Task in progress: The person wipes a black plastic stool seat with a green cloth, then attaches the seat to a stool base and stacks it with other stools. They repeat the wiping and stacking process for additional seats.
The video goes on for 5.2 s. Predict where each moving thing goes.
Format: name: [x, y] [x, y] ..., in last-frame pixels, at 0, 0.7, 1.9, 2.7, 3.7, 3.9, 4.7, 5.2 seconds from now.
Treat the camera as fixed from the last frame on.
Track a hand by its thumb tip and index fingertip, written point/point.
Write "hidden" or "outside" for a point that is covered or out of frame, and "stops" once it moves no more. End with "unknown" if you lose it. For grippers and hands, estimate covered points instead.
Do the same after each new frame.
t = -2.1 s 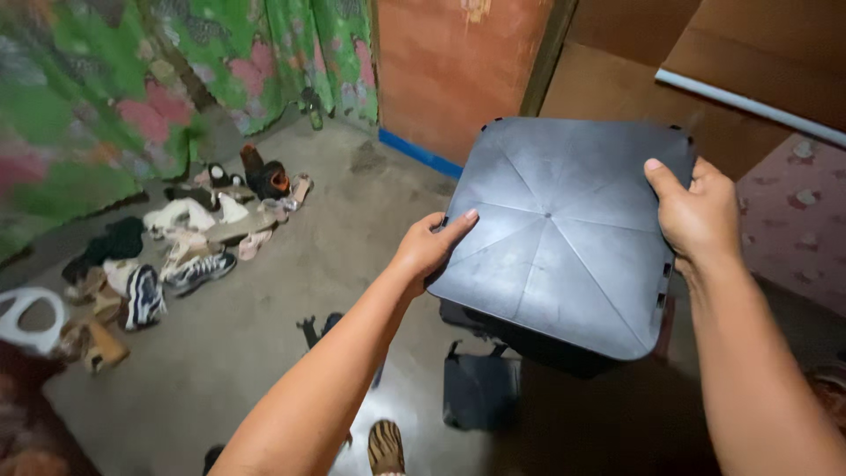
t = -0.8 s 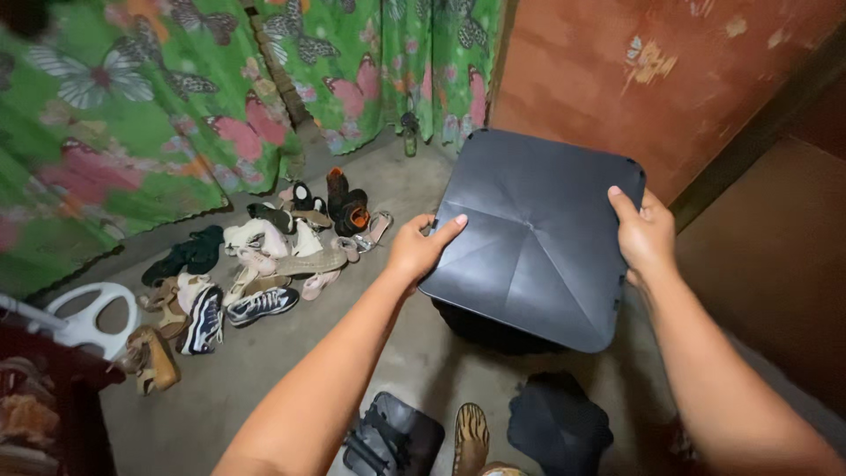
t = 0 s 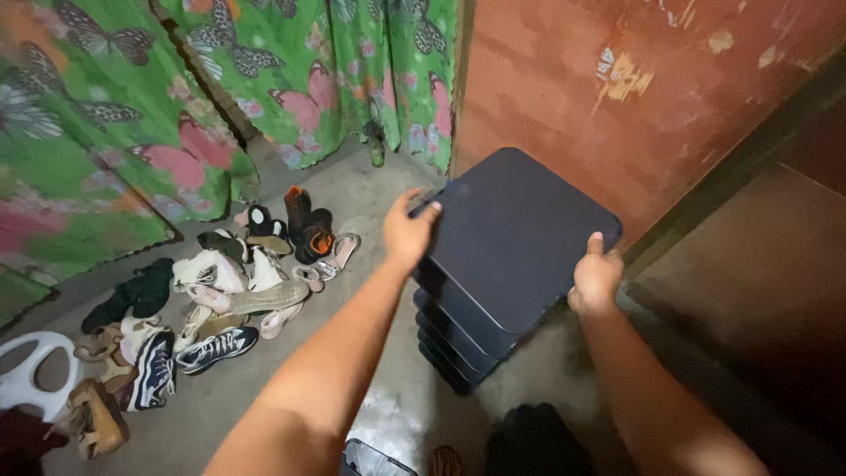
black plastic tiered rack: [509, 258] outside stops
left hand: [436, 206]/[418, 191] [447, 272]/[406, 229] outside outside outside outside outside outside
right hand: [599, 235]/[592, 234] [505, 312]/[526, 265] outside outside outside outside outside outside

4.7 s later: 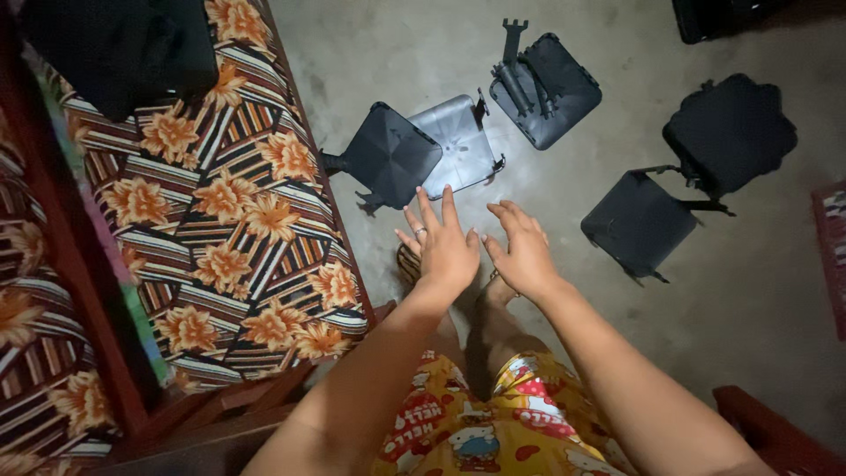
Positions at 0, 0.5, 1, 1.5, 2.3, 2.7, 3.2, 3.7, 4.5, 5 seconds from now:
glossy grey-black square plastic panel with two legs: [452, 145] [452, 145] [452, 145] [452, 145] [452, 145] [452, 145] [452, 145] [452, 145] [452, 145] [436, 176]
left hand: [474, 235]/[444, 187] [473, 236]/[445, 189] [471, 234]/[441, 189] [472, 237]/[440, 194] [451, 245]/[426, 196] [443, 243]/[417, 196] [450, 216]/[419, 184] [435, 205]/[407, 186] [394, 190]/[396, 195] [392, 189]/[390, 186]
right hand: [487, 240]/[491, 205] [487, 243]/[491, 207] [492, 244]/[494, 209] [497, 239]/[501, 204] [468, 256]/[480, 222] [467, 248]/[483, 216] [490, 219]/[498, 192] [484, 193]/[495, 175] [479, 178]/[495, 164] [502, 170]/[510, 165]

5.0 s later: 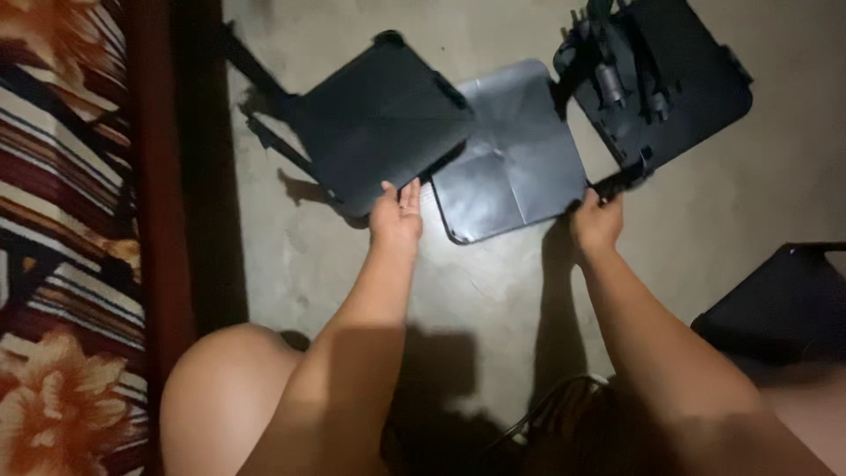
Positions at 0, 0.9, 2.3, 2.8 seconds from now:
black square plastic panel with two legs: [377, 123] outside outside outside
glossy grey-black square plastic panel with two legs: [502, 152] [494, 164] [322, 243] hidden
left hand: [389, 185]/[387, 179] [310, 92]/[278, 76] [333, 109]/[344, 126] [437, 45]/[441, 31]
right hand: [591, 189]/[605, 183] [576, 171]/[576, 175] [633, 131]/[629, 121] outside

